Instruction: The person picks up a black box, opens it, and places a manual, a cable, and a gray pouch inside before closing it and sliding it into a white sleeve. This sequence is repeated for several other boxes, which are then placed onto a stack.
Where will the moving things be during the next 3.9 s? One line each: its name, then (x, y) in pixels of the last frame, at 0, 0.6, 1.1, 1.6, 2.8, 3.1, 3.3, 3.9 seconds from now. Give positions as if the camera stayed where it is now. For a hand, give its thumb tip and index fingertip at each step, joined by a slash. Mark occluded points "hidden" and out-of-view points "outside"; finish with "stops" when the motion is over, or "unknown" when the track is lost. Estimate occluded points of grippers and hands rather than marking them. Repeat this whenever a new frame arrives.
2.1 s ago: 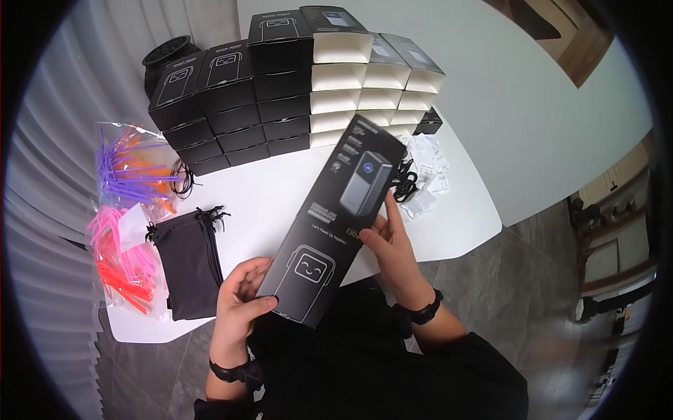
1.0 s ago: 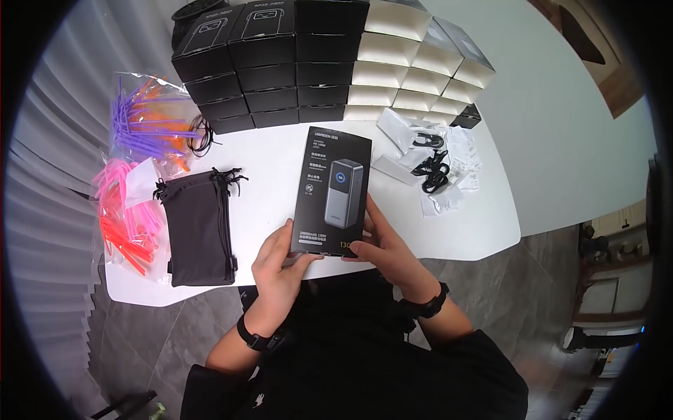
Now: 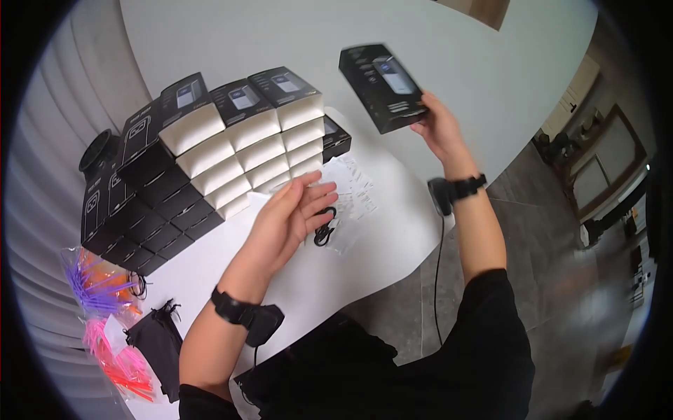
black printed box sleeve: (383, 86) (350, 118) (346, 119) (348, 118) (347, 126) stops
black box with robot drawing: (143, 143) (143, 143) (143, 143) (143, 143) (143, 143) (141, 141) (142, 139) (144, 241)
left hand: (295, 181)/(318, 177) (241, 286)/(260, 279) (239, 302)/(252, 297) (236, 305)/(248, 300) (132, 298)/(131, 271) (115, 176)/(109, 168) (120, 167)/(115, 165) (152, 312)/(122, 286)
right hand: (427, 96)/(411, 89) (375, 118)/(364, 118) (369, 121)/(360, 121) (372, 121)/(364, 119) (181, 218)/(178, 197) (152, 161)/(164, 129) (155, 157)/(169, 127) (197, 306)/(178, 265)

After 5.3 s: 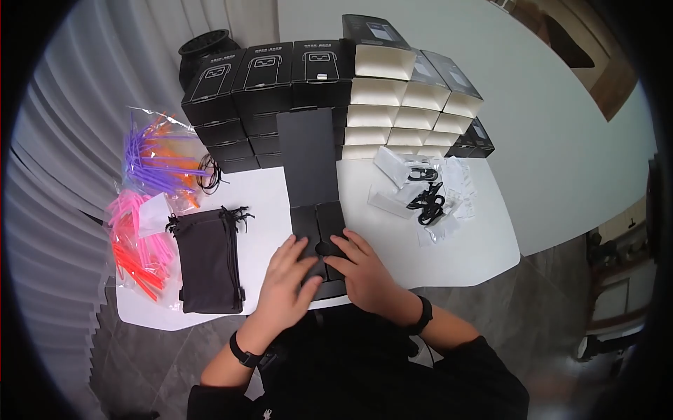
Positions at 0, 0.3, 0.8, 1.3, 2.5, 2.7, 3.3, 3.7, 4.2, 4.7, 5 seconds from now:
white paper manual: hidden hidden hidden (467, 179) (458, 177) (482, 168) (368, 252) (342, 267) (319, 237) (319, 257) (317, 257)
left hand: (317, 280)/(313, 255) (330, 285)/(322, 252) (289, 272)/(275, 254) (293, 274)/(281, 254) (422, 284)/(426, 287) (422, 267)/(426, 263) (366, 274)/(366, 241) (333, 277)/(340, 264) (297, 265)/(287, 238) (314, 294)/(309, 271) (315, 294)/(309, 272)
right hand: (348, 271)/(329, 259) (342, 266)/(327, 247) (384, 262)/(365, 246) (379, 273)/(367, 250) (458, 194)/(466, 188) (479, 175)/(483, 174) (368, 260)/(368, 202) (349, 269)/(336, 218) (326, 227)/(320, 213) (323, 248)/(315, 232) (320, 246)/(311, 228)

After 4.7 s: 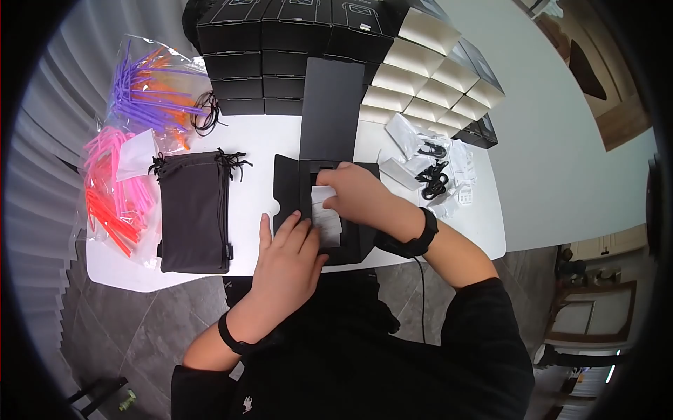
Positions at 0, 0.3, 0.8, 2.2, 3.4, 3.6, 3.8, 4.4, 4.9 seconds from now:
white paper manual: (326, 216) (324, 216) (336, 199) stops
gray drawstring pouch: (195, 213) (195, 213) (195, 213) (262, 200) (312, 217) (316, 219) stops
black cable in white wrapper: (431, 150) (431, 150) (431, 150) (431, 150) (429, 141) (431, 142) (430, 147) (428, 143) (453, 135)
left hand: (317, 258)/(317, 231) (319, 258)/(317, 232) (273, 231)/(272, 213) (258, 203)/(279, 189) unknown
right hand: (329, 208)/(323, 188) (328, 204)/(321, 183) (359, 188)/(355, 176) (374, 236)/(355, 220) (444, 154)/(440, 149) (448, 155)/(442, 149) (440, 165)/(439, 143) (437, 160)/(437, 149) (467, 141)/(464, 137)

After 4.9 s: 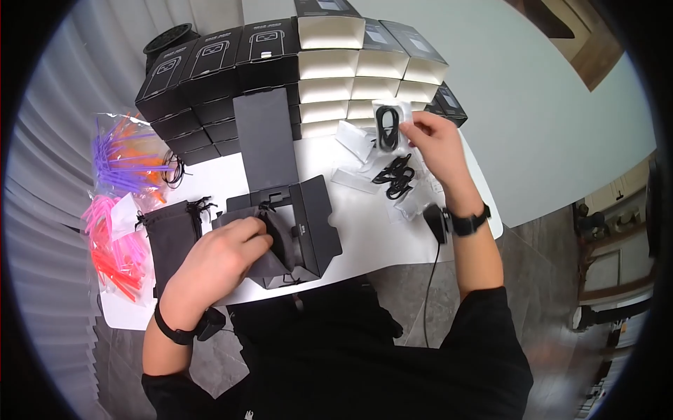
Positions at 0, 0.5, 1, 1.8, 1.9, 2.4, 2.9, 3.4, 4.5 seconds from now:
gray drawstring pouch: (270, 245) (253, 257) (259, 262) (262, 271) (261, 274) (245, 269) (214, 278) (237, 267) (234, 252)
black cable in white wrapper: (389, 127) (285, 236) (285, 228) (271, 243) (269, 243) hidden hidden hidden hidden
left hand: (255, 256)/(265, 246) (245, 255)/(257, 241) (246, 257)/(258, 242) (245, 265)/(255, 251) (244, 269)/(255, 254) (224, 283)/(228, 263) (232, 320)/(231, 259) (221, 257)/(227, 243) (232, 255)/(228, 232)
right hand: (402, 129)/(401, 126) (302, 238)/(306, 240) (296, 243)/(303, 234) (280, 240)/(276, 237) (278, 241)/(274, 238) (254, 274)/(248, 255) (201, 265)/(164, 214) (262, 280)/(266, 272) (257, 279)/(289, 273)

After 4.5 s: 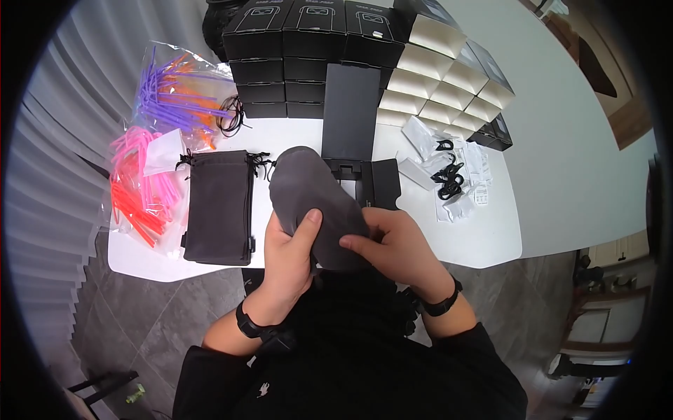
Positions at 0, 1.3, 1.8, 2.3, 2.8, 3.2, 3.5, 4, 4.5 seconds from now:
gray drawstring pouch: (319, 210) (316, 215) (342, 228) (353, 212) (359, 210) (359, 226) (350, 245) (350, 264) (353, 272)
left hand: (317, 212)/(312, 189) (298, 200)/(309, 189) (327, 213)/(340, 218) (319, 196)/(327, 200) (307, 207)/(327, 212) (350, 226)/(355, 208) (340, 248)/(344, 246) (331, 259)/(340, 261) (309, 276)/(323, 277)
right hand: (340, 242)/(371, 242) (339, 244)/(339, 221) (355, 228)/(348, 214) (378, 192)/(373, 182) (384, 203)/(373, 176) (371, 225)/(364, 208) (377, 238)/(386, 198) (363, 261)/(355, 249) (381, 254)/(366, 261)

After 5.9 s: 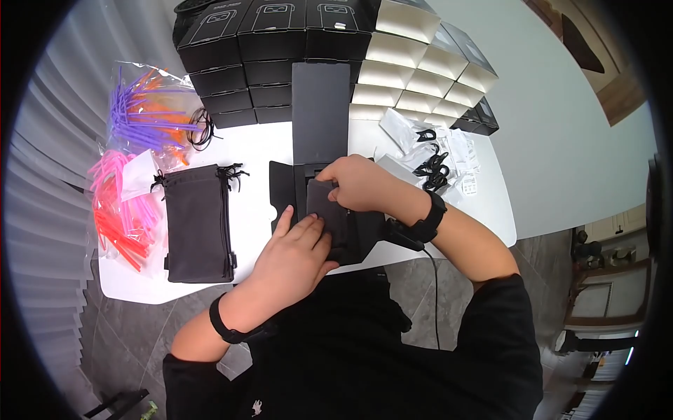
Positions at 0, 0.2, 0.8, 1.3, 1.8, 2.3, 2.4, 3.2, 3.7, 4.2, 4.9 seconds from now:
black box with robot drawing: (325, 212) (325, 212) (325, 212) (329, 211) (330, 210) (329, 215) (327, 217) (328, 210) (330, 210) (358, 195) (553, 106)
left hand: (333, 263)/(327, 237) (333, 266)/(325, 240) (246, 223)/(243, 190) (335, 268)/(329, 221) (332, 274)/(334, 225) (313, 265)/(283, 217) (317, 266)/(292, 221) (315, 263)/(317, 248) (314, 264)/(316, 251) (322, 255)/(303, 210) (449, 187)/(454, 168)
right hand: (332, 197)/(321, 181) (329, 198)/(321, 189) (396, 170)/(393, 159) (350, 229)/(340, 219) (348, 126)/(354, 108) (369, 214)/(360, 190) (369, 230)/(358, 208) (345, 258)/(340, 244) (343, 259)/(340, 250) (362, 252)/(379, 204) (564, 134)/(560, 120)

